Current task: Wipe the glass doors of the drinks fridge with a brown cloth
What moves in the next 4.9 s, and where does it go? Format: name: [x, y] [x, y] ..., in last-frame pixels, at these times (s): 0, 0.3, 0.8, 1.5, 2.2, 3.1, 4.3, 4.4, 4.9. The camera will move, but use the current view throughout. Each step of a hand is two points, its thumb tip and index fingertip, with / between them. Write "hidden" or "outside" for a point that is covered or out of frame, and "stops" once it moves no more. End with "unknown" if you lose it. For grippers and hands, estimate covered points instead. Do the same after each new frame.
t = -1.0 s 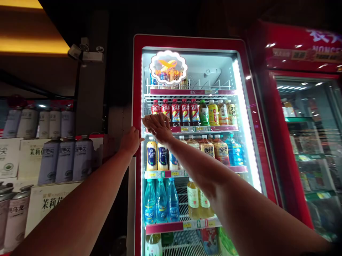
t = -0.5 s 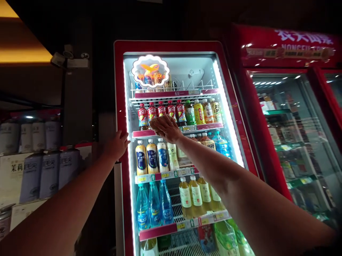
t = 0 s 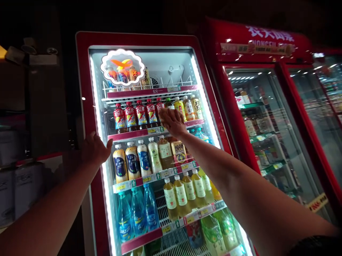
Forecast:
brown cloth: [169, 117] [175, 116] [195, 111] [199, 117] [197, 122] [177, 125] [145, 127] [144, 125] [123, 132]
left hand: [111, 140]/[98, 134] [114, 143]/[106, 132] [113, 145]/[103, 133] [116, 150]/[103, 133] [118, 150]/[103, 133] [118, 146]/[104, 132] [121, 149]/[104, 131] [121, 149]/[105, 131] [105, 146]/[104, 131]
right hand: [162, 124]/[162, 114] [171, 122]/[170, 112] [188, 116]/[189, 107] [194, 120]/[194, 112] [193, 125]/[193, 117] [172, 131]/[170, 121] [140, 135]/[137, 124] [138, 134]/[135, 122] [120, 141]/[115, 130]

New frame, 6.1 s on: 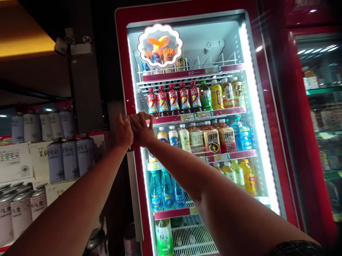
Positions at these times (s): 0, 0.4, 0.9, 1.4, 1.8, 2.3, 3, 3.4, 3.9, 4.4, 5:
brown cloth: [139, 123] [143, 120] [147, 122] [143, 124] [149, 130] [171, 123] [195, 119] [209, 115] [228, 116] [251, 115] [254, 123]
left hand: [125, 119]/[120, 113] [137, 125]/[129, 116] [142, 129]/[132, 117] [142, 129]/[133, 120] [147, 133]/[137, 122] [150, 139]/[146, 125] [165, 132]/[159, 120] [191, 129]/[187, 116] stops
right hand: [130, 134]/[126, 122] [137, 130]/[134, 119] [142, 132]/[138, 121] [143, 132]/[137, 122] [150, 136]/[144, 128] [172, 130]/[165, 121] [193, 126]/[190, 115] [206, 123]/[204, 111] [225, 124]/[223, 112] [243, 121]/[242, 110] [248, 131]/[247, 120]

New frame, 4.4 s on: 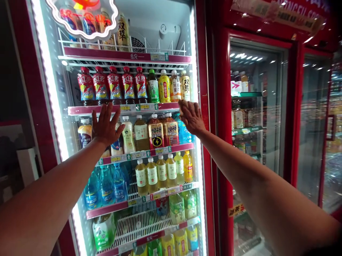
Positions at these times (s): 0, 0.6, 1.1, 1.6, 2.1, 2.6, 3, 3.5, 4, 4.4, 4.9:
brown cloth: [188, 110] [190, 119] [184, 129] [182, 118] [172, 112] [151, 113] [138, 113] [114, 122] [86, 131] [70, 132] [62, 135]
left hand: [124, 124]/[120, 109] [124, 125]/[120, 109] [124, 125]/[120, 110] [123, 126]/[119, 111] [124, 127]/[121, 111] [122, 129]/[121, 114] [114, 142]/[115, 125] [105, 153]/[100, 134] [96, 161]/[85, 143] [77, 167]/[79, 153] [54, 144]/[44, 128]
right hand: [181, 117]/[182, 105] [185, 126]/[186, 115] [180, 137]/[178, 126] [176, 126]/[174, 114] [163, 122]/[164, 108] [145, 124]/[143, 109] [131, 124]/[131, 110] [110, 134]/[106, 121] [85, 141]/[75, 130] [71, 143]/[58, 131] [47, 151]/[33, 139]

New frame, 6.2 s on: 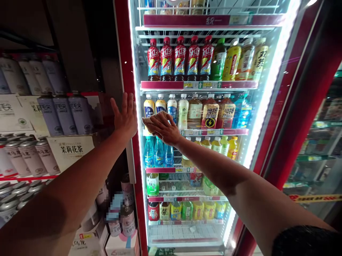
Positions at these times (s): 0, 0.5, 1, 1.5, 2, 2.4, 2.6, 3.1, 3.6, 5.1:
brown cloth: [154, 124] [172, 119] [196, 115] [211, 111] [228, 113] [236, 113] [236, 119] [249, 115] [261, 110] [243, 125]
left hand: [139, 115]/[139, 101] [157, 119]/[148, 105] [160, 122]/[153, 108] [161, 122]/[153, 108] [162, 123]/[153, 108] [162, 123]/[154, 108] [162, 123]/[154, 108] [163, 123]/[152, 108] [220, 121]/[227, 106] [216, 136]/[223, 121]
right hand: [156, 132]/[148, 123] [170, 128]/[165, 117] [190, 127]/[187, 115] [204, 124]/[203, 111] [216, 126]/[216, 114] [225, 125]/[226, 113] [227, 126]/[228, 114] [237, 124]/[241, 111] [245, 120]/[249, 107] [233, 133]/[240, 121]

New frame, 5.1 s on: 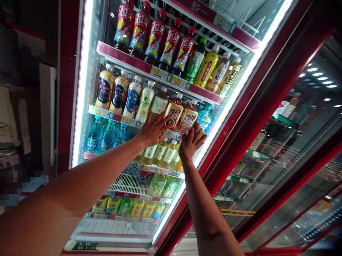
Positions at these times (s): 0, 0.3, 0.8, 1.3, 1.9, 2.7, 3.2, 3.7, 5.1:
brown cloth: [194, 133] [187, 129] [175, 124] [158, 119] [134, 118] [107, 103] [88, 100] [88, 111] [129, 129]
left hand: [166, 135]/[176, 123] [154, 137]/[162, 124] [137, 135]/[142, 121] [124, 132]/[124, 114] [109, 128]/[105, 110] [89, 125]/[78, 104] [74, 126]/[61, 103] [71, 135]/[61, 114] [103, 145]/[97, 128]
right hand: [185, 138]/[193, 128] [175, 137]/[181, 125] [165, 131]/[172, 120] [147, 126]/[153, 115] [125, 124]/[128, 112] [94, 111]/[97, 98] [76, 108]/[75, 93] [74, 119]/[71, 104] [116, 139]/[117, 126]

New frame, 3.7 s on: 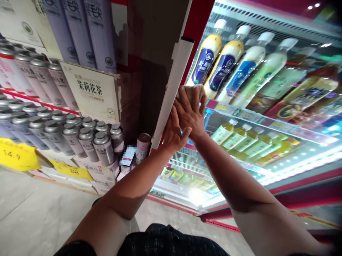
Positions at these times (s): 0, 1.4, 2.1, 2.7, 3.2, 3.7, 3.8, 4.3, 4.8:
brown cloth: [192, 99] [231, 120] [250, 131] [299, 133] [309, 139] [339, 151] [324, 159] outside outside
left hand: [191, 131]/[172, 105] [209, 139]/[199, 119] [236, 147]/[235, 128] [250, 149]/[255, 130] [254, 150]/[264, 134] [264, 152]/[280, 136] [261, 152]/[274, 136] [265, 153]/[267, 135] [259, 154]/[271, 136]
right hand: [176, 109]/[173, 92] [211, 130]/[216, 116] [233, 137]/[239, 124] [265, 139]/[278, 126] [276, 145]/[291, 133] [302, 152]/[328, 142] [294, 157]/[318, 148] [318, 163]/outside [313, 163]/outside

